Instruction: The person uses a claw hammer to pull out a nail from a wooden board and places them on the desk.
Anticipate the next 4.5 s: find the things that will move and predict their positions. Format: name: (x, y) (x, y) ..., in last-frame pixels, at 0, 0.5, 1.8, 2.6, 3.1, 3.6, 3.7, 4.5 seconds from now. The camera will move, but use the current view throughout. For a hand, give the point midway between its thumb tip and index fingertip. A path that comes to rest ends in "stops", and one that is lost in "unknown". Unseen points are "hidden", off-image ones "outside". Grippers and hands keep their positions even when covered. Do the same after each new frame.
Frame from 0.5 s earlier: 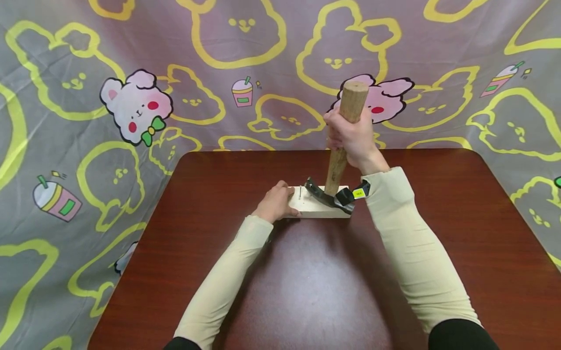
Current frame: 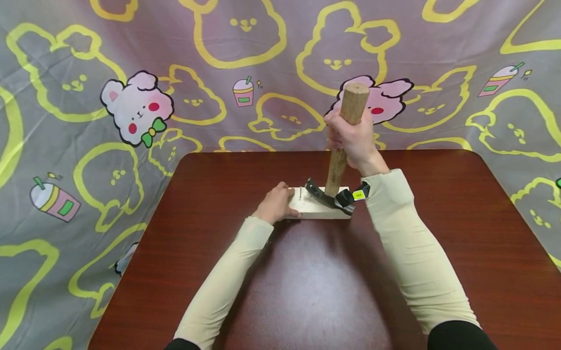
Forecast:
claw hammer with wooden handle: (338, 159) (342, 160) (355, 158) (354, 161) (359, 167) (373, 181) (378, 185) (387, 192)
thin metal nail: hidden hidden (312, 189) (311, 190) (311, 194) (310, 206) (311, 211) (309, 222)
left hand: (298, 204) (297, 206) (297, 206) (297, 205) (297, 199) (305, 207) (309, 212) (315, 229)
right hand: (330, 122) (336, 124) (358, 123) (357, 129) (358, 144) (371, 162) (376, 168) (385, 180)

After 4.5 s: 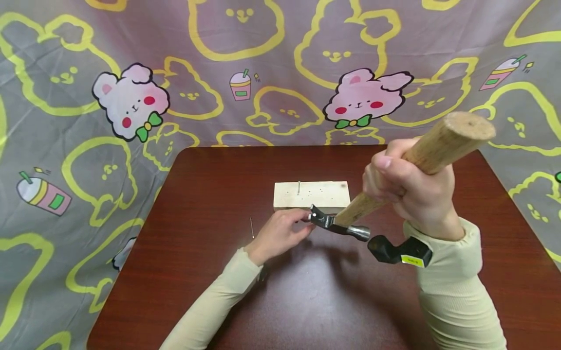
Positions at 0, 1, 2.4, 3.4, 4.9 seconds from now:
claw hammer with wooden handle: (388, 187) (390, 189) (386, 188) (385, 189) (350, 177)
thin metal nail: (308, 218) (310, 219) (239, 226) (242, 227) hidden
left hand: (314, 224) (311, 222) (239, 234) (239, 234) (280, 204)
right hand: (387, 174) (385, 175) (383, 172) (383, 170) (335, 154)

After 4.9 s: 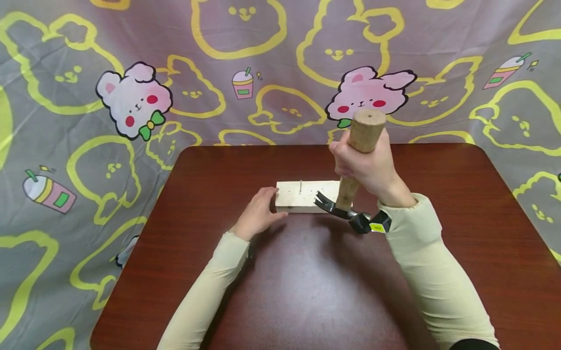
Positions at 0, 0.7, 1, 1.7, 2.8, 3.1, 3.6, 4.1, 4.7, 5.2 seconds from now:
claw hammer with wooden handle: (352, 175) (329, 162) (321, 156) (308, 151) (309, 148) (312, 149) (321, 151) (323, 152) (328, 151) (327, 151)
left hand: (282, 202) (297, 197) stops
right hand: (337, 152) (306, 139) (299, 134) (286, 125) (288, 121) (291, 121) (308, 120) (310, 123) (320, 120) (319, 121)

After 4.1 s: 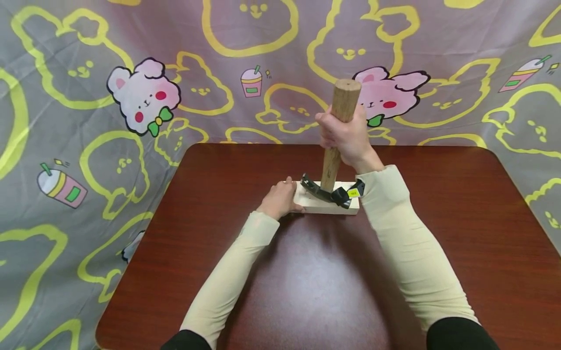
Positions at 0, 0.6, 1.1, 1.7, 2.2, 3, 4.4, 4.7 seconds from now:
claw hammer with wooden handle: (333, 153) (339, 152) (338, 152) (337, 153) (359, 153) (359, 155) (378, 177) (378, 178)
thin metal nail: hidden hidden hidden hidden (309, 185) (308, 186) (303, 208) (304, 210)
left hand: (300, 199) (300, 199) (300, 198) (300, 198) (300, 198) (300, 199) (306, 215) (307, 217)
right hand: (321, 122) (331, 120) (330, 121) (331, 121) (364, 118) (363, 127) (377, 159) (376, 160)

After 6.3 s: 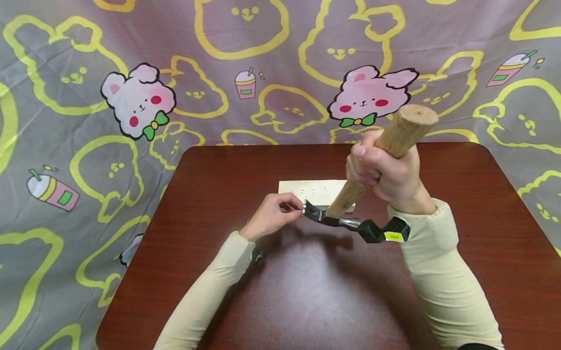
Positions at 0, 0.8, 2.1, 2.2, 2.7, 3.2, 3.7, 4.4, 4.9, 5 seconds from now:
claw hammer with wooden handle: (365, 179) (372, 181) (383, 186) (383, 185) (387, 185) (392, 189) (414, 203) (422, 212) stops
thin metal nail: (303, 208) (271, 206) hidden hidden hidden hidden hidden hidden hidden hidden
left hand: (303, 213) (271, 212) (265, 224) (265, 224) (265, 225) (269, 220) (290, 207) (302, 201) stops
right hand: (364, 159) (371, 163) (384, 168) (384, 168) (388, 168) (394, 171) (416, 171) (430, 175) stops

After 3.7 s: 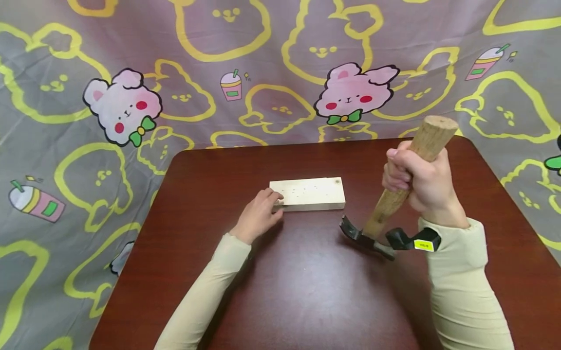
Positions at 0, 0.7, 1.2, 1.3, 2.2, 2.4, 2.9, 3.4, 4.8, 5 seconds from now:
claw hammer with wooden handle: (396, 193) (406, 202) (407, 204) (409, 204) (406, 203) (406, 203) (404, 203) (400, 203) (393, 209) (392, 211)
left hand: (281, 205) (292, 199) stops
right hand: (397, 163) (411, 166) (414, 166) (415, 166) (413, 154) (411, 152) (409, 149) (403, 151) (399, 162) (398, 164)

